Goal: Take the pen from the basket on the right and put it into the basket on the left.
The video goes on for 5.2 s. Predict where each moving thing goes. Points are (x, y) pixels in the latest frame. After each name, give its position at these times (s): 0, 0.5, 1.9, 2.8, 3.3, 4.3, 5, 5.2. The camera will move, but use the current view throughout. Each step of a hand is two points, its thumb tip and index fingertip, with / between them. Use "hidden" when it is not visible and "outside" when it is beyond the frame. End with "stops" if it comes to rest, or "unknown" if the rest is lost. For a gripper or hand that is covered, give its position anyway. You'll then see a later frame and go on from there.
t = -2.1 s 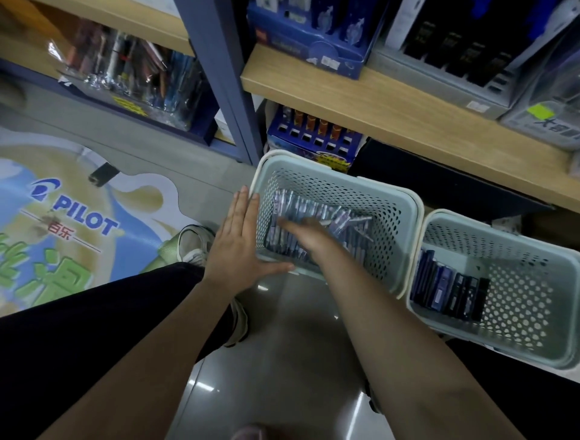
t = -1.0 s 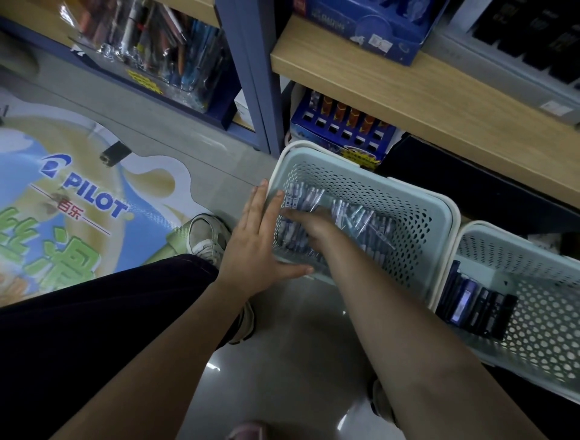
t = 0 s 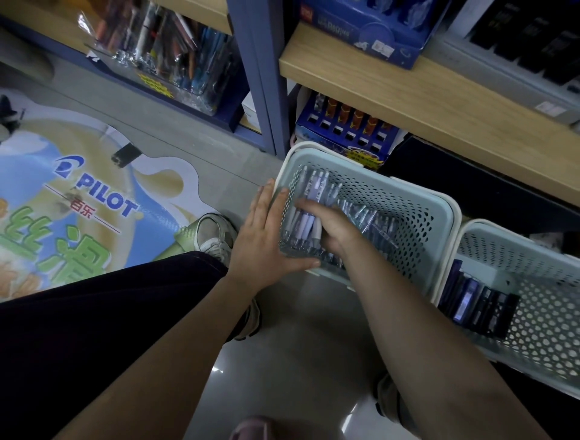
bunch of pastel pens: (310, 209) (340, 220) (418, 255) (435, 253) (453, 256) (428, 263) (401, 251) (403, 246)
slim pencil lead case: hidden hidden (427, 269) (477, 289) (478, 297) hidden (471, 292) (471, 292)
left hand: (321, 259)/(280, 189) (334, 239)/(304, 184) (425, 270)/(425, 245) (442, 274)/(428, 243) (447, 280)/(430, 253) (439, 272)/(401, 234) (397, 252)/(392, 233) (382, 232)/(391, 228)
right hand: (292, 203)/(293, 205) (315, 213)/(317, 214) (430, 261)/(437, 243) (481, 268)/(473, 259) (469, 277)/(463, 271) (425, 231)/(401, 230) (382, 231)/(387, 235) (384, 227)/(372, 227)

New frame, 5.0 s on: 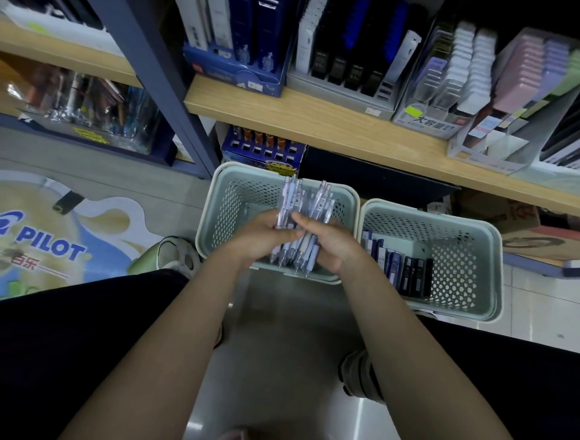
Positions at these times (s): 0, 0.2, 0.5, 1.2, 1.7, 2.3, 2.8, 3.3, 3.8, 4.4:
bunch of pastel pens: (301, 225) (304, 223) (300, 222) (257, 223) (260, 220) (260, 220) (260, 220) (260, 220) (271, 220) (265, 218)
left hand: (307, 231)/(305, 220) (295, 219)/(303, 215) (292, 217)/(292, 212) (263, 235)/(252, 206) (252, 238)/(216, 198) (250, 238)/(217, 199) (251, 236)/(219, 200) (258, 240)/(224, 200) stops
right hand: (293, 217)/(298, 220) (295, 215)/(291, 218) (289, 216)/(289, 220) (260, 206)/(253, 214) (272, 220)/(296, 227) (248, 218)/(272, 224) (254, 222)/(273, 224) (278, 223)/(301, 231) (268, 228)/(289, 230) (256, 221)/(283, 226)

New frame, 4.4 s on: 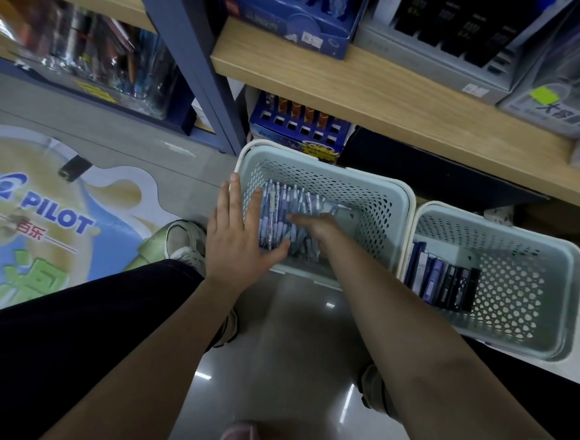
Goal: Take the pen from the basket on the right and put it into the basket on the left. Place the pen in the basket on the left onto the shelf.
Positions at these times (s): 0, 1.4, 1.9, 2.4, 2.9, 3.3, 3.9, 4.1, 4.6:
bunch of pastel pens: (301, 218) (327, 222) hidden hidden hidden hidden hidden hidden hidden
left hand: (284, 234)/(251, 189) (308, 240)/(268, 187) (500, 277)/(493, 234) unknown
right hand: (283, 211)/(311, 217) (304, 210)/(298, 208) unknown

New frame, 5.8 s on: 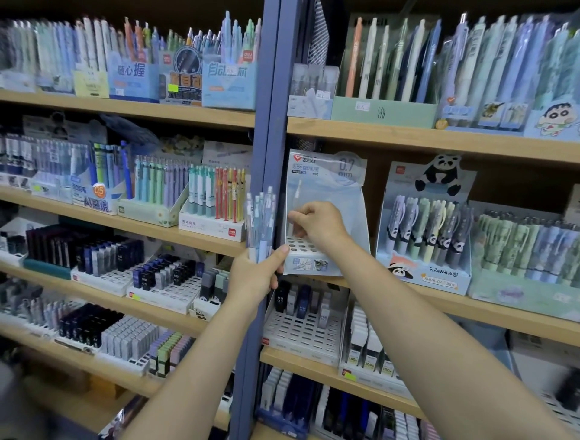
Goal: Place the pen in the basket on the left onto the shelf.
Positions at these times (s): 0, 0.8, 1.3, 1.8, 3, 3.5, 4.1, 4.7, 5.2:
bunch of pastel pens: (261, 225) (264, 225) (276, 214) (270, 217) (269, 222) (298, 212) (304, 221) (293, 223) (294, 227)
lilac pen: hidden hidden (315, 208) (338, 199) (313, 207) hidden hidden (313, 204) (313, 204)
light blue pen: hidden hidden hidden hidden hidden hidden (352, 206) (344, 203) (323, 210)
left hand: (285, 244)/(278, 257) (285, 244)/(279, 259) (301, 238)/(307, 246) (293, 240)/(287, 255) (294, 244)/(276, 255) (317, 231)/(309, 242) (323, 237)/(313, 254) (305, 237)/(304, 249) (307, 238)/(307, 248)
right hand: (289, 213)/(294, 225) (293, 209)/(294, 213) (312, 209)/(306, 217) (328, 209)/(321, 211) (303, 221)/(314, 234) (307, 218)/(313, 232) (340, 210)/(333, 217) (339, 209)/(337, 210) (321, 216)/(323, 224)

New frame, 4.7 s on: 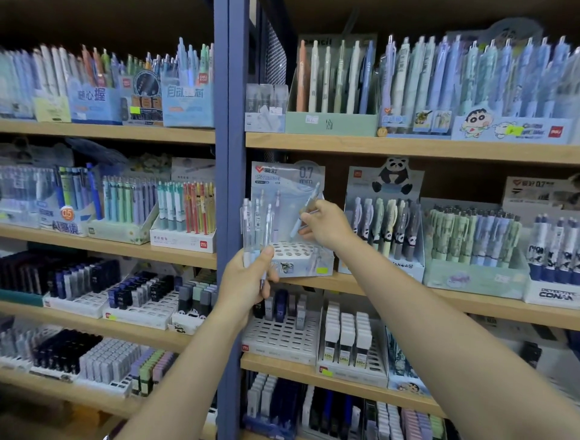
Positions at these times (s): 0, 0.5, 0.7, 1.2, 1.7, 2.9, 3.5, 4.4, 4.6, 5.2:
bunch of pastel pens: (256, 231) (258, 234) (256, 234) (258, 232) (275, 238) (270, 236) (269, 234) (271, 234) (260, 229) (276, 229)
light blue pen: (305, 209) (288, 217) stops
lavender pen: hidden hidden hidden (281, 232) (306, 223) (315, 214) (307, 215) (300, 216) (309, 207) (309, 207)
left hand: (269, 244)/(269, 254) (270, 244)/(273, 254) (267, 245)/(270, 255) (280, 245)/(280, 247) (285, 252)/(294, 260) (278, 247)/(279, 277) (277, 246)/(278, 272) (276, 246)/(276, 274) (265, 245)/(275, 259) (287, 245)/(299, 246)
right hand: (302, 214)/(300, 215) (288, 222)/(290, 230) (291, 224)/(298, 236) (283, 224)/(284, 236) (306, 220)/(301, 226) (316, 206)/(317, 203) (308, 206)/(309, 203) (305, 208)/(309, 213) (314, 218)/(322, 209) (283, 216)/(295, 235)

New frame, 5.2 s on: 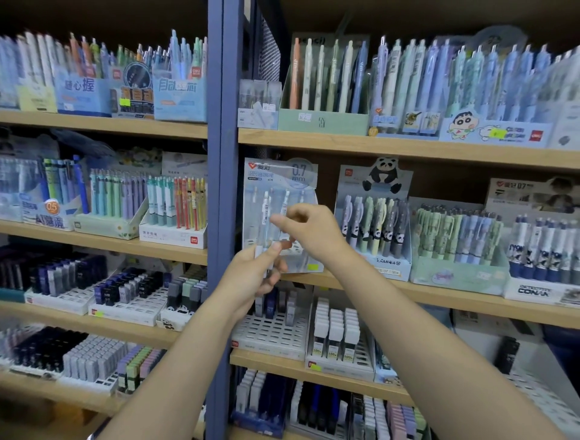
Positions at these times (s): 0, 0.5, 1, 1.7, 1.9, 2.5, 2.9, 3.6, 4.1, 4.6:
bunch of pastel pens: (267, 225) (251, 226) (255, 233) (256, 236) (256, 233) (274, 230) hidden hidden hidden hidden
light blue pen: (282, 220) (291, 220) (309, 202) (291, 214) (292, 212) (293, 206) (293, 206) (293, 206) hidden hidden
light blue pen: hidden hidden hidden hidden hidden (298, 225) (304, 210) (288, 218) hidden hidden
white pen: hidden hidden hidden hidden hidden (274, 230) (278, 229) (270, 228) (273, 232) (278, 217)
left hand: (278, 241)/(289, 242) (272, 245)/(273, 249) (259, 241)/(270, 249) (258, 243)/(269, 251) (259, 242)/(270, 248) (278, 240)/(293, 251) (274, 240)/(280, 254) (263, 246)/(267, 251) (266, 244)/(280, 240) (269, 242)/(266, 240)
right hand: (274, 212)/(286, 231) (294, 213)/(289, 223) (317, 197)/(311, 197) (295, 210)/(298, 221) (298, 208)/(303, 210) (308, 207)/(303, 216) (318, 198)/(313, 202) (295, 204)/(293, 214) (278, 206)/(276, 218) (285, 206)/(281, 213)

